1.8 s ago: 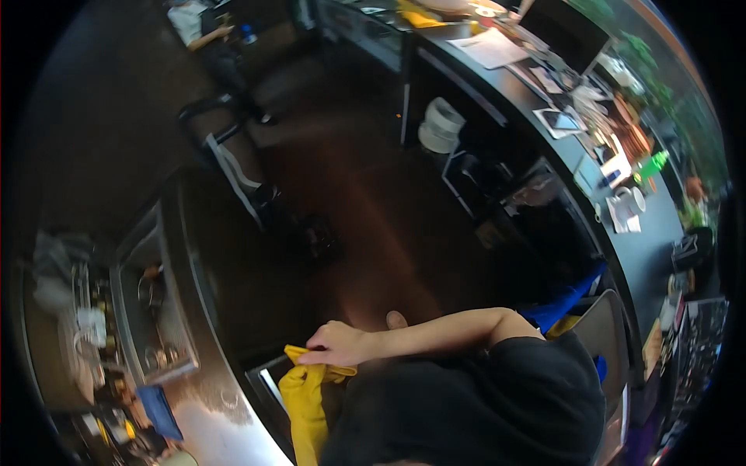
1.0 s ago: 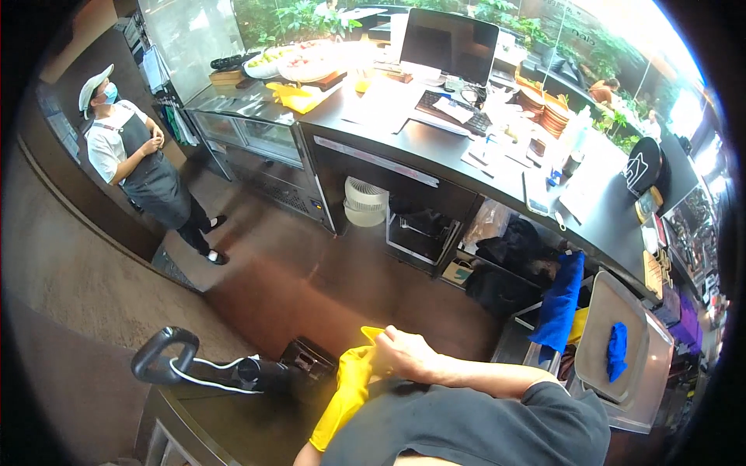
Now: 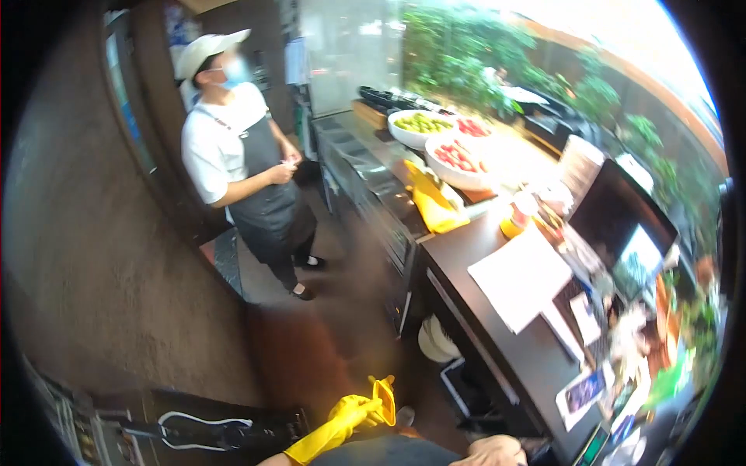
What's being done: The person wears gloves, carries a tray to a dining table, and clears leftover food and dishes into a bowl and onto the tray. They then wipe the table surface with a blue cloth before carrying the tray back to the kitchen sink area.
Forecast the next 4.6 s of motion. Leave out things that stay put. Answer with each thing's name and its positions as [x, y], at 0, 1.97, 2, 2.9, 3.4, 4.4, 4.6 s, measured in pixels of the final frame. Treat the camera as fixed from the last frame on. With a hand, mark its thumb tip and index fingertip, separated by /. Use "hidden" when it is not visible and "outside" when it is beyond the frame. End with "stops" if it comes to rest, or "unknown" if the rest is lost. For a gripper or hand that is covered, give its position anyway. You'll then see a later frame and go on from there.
left hand: [380, 401]/[380, 410] [401, 214]/[402, 224] [402, 214]/[403, 224] [386, 213]/[387, 222] [383, 220]/[384, 228] [405, 241]/[407, 251] [420, 236]/[421, 244]
right hand: outside [434, 113]/[423, 121] [433, 113]/[423, 121] [401, 107]/[396, 122] [397, 114]/[389, 128] [470, 146]/[459, 155] [471, 147]/[464, 147]

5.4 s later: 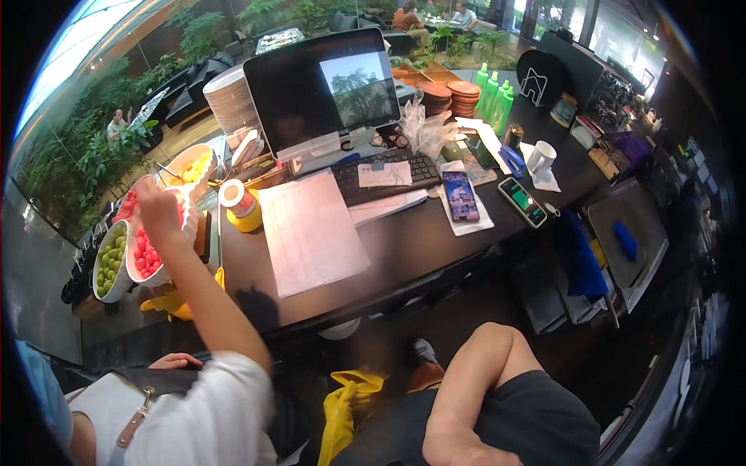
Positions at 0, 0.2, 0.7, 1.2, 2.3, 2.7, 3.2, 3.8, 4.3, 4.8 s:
left hand: [301, 369]/[306, 370] [374, 368]/[379, 369] [429, 337]/[431, 345] [470, 360]/[463, 365] [367, 239]/[357, 227] [413, 202]/[395, 195] [390, 204]/[394, 208] [403, 203]/[405, 207] [437, 214]/[435, 226] [446, 238]/[441, 245]
right hand: outside [554, 449]/[544, 455] [457, 356]/[449, 345] [447, 367]/[446, 362] [455, 166]/[449, 175] [415, 173]/[409, 180] [394, 205]/[395, 193] [415, 206]/[411, 190] [398, 177]/[383, 179] [375, 201]/[344, 224]

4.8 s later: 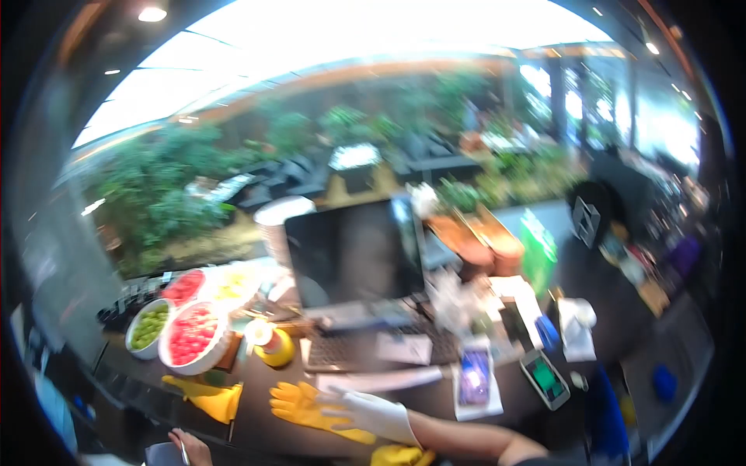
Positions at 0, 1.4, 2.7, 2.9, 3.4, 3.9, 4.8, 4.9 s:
blue cleaning cloth: [663, 382] [663, 382] [663, 382] [663, 382] [663, 382] [674, 367] hidden hidden
left hand: [408, 419]/[400, 425] [382, 406]/[380, 409] [590, 463]/[589, 464] [569, 437]/[566, 439] [563, 425]/[560, 430] [649, 401]/[642, 407] unknown
right hand: [340, 387]/[320, 392] [384, 404]/[378, 399] [624, 377]/[608, 370] [601, 392]/[611, 382] [615, 389]/[625, 377] [662, 387]/[662, 388] unknown

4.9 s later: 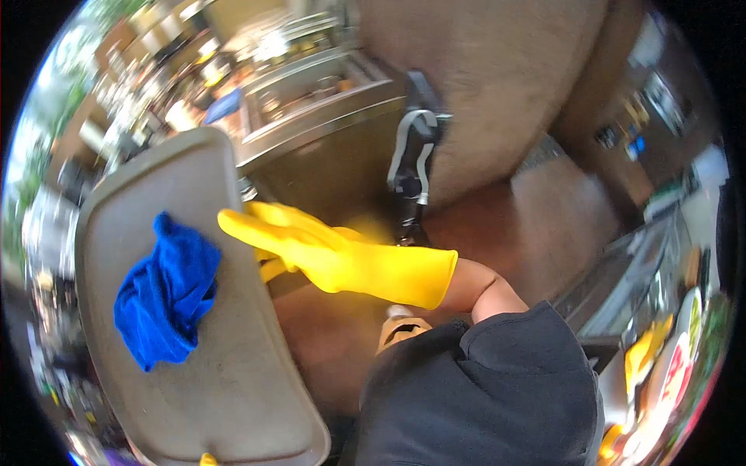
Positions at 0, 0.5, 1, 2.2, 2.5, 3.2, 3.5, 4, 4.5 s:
gray-brown serving tray: [192, 315] [637, 165] [646, 152] [655, 113] [663, 118] [682, 136] [690, 151] [699, 173] [710, 204]
blue cleaning cloth: [166, 294] [618, 142] [637, 155] [652, 120] [661, 123] [679, 140] [686, 154] [696, 174] [705, 204]
left hand: [276, 399]/[280, 387] [615, 192]/[611, 197] [634, 125]/[631, 133] [649, 98]/[646, 102] [657, 105]/[656, 109] [677, 125]/[676, 127] [688, 143]/[687, 145] [700, 167]/[699, 168] [715, 203]/[714, 205]
right hand: [233, 248]/[232, 220] [685, 188]/[677, 184] [661, 162]/[659, 163] [663, 117]/[662, 118] [670, 120]/[669, 121] [686, 138]/[685, 138] [696, 150]/[696, 152] [704, 174]/[702, 177] [713, 194]/[712, 195]

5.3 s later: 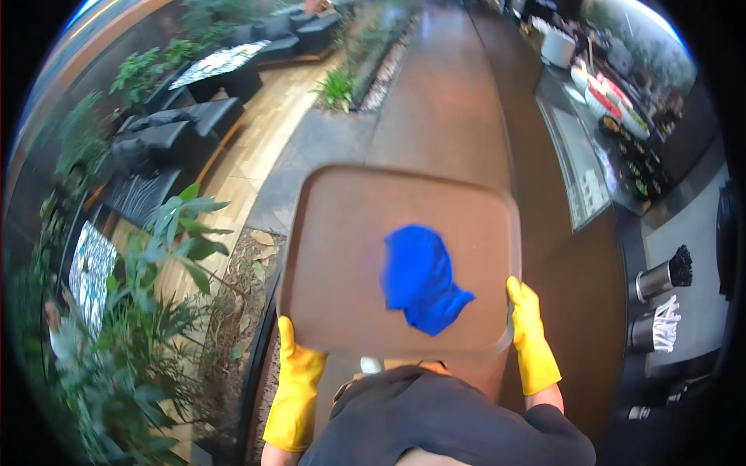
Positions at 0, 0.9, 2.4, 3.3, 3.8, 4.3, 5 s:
gray-brown serving tray: [402, 262] [293, 83] [219, 70] [221, 76] [222, 70] stops
blue cleaning cloth: [423, 280] [282, 46] [240, 28] [215, 49] [215, 48] [193, 53] [188, 61]
left hand: [301, 329]/[311, 314] [278, 94]/[281, 91] [210, 71]/[210, 73] [210, 78]/[213, 80] [211, 71]/[214, 74] [191, 57]/[192, 58] [189, 62]/[188, 66]
right hand: [511, 279]/[502, 281] [276, 72]/[274, 64] [245, 24]/[244, 28] [218, 44]/[220, 49] [218, 46]/[220, 50] [200, 50]/[203, 46] [225, 41]/[225, 40]

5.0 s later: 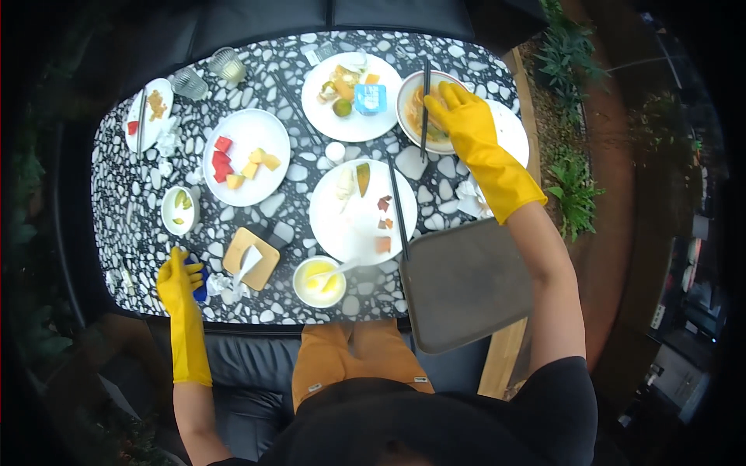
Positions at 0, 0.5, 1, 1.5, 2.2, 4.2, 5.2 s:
pair of black chopsticks: [425, 108] [426, 114] [503, 155] [430, 272] [395, 165] hidden [526, 151]
white fruit plate: [246, 157] [246, 157] [243, 158] [236, 117] [382, 103] [460, 277] [470, 271]
left hand: [176, 250]/[185, 255] [210, 204]/[223, 214] [227, 191]/[233, 190] [207, 163]/[214, 156] [339, 146]/[334, 135] [416, 285]/[414, 281] [415, 274]/[411, 275]
right hand: [446, 115]/[432, 99] [424, 111]/[413, 93] [491, 138]/[491, 125] [429, 227]/[418, 227] [430, 207]/[423, 202] [548, 221]/[542, 228] [519, 154]/[516, 159]

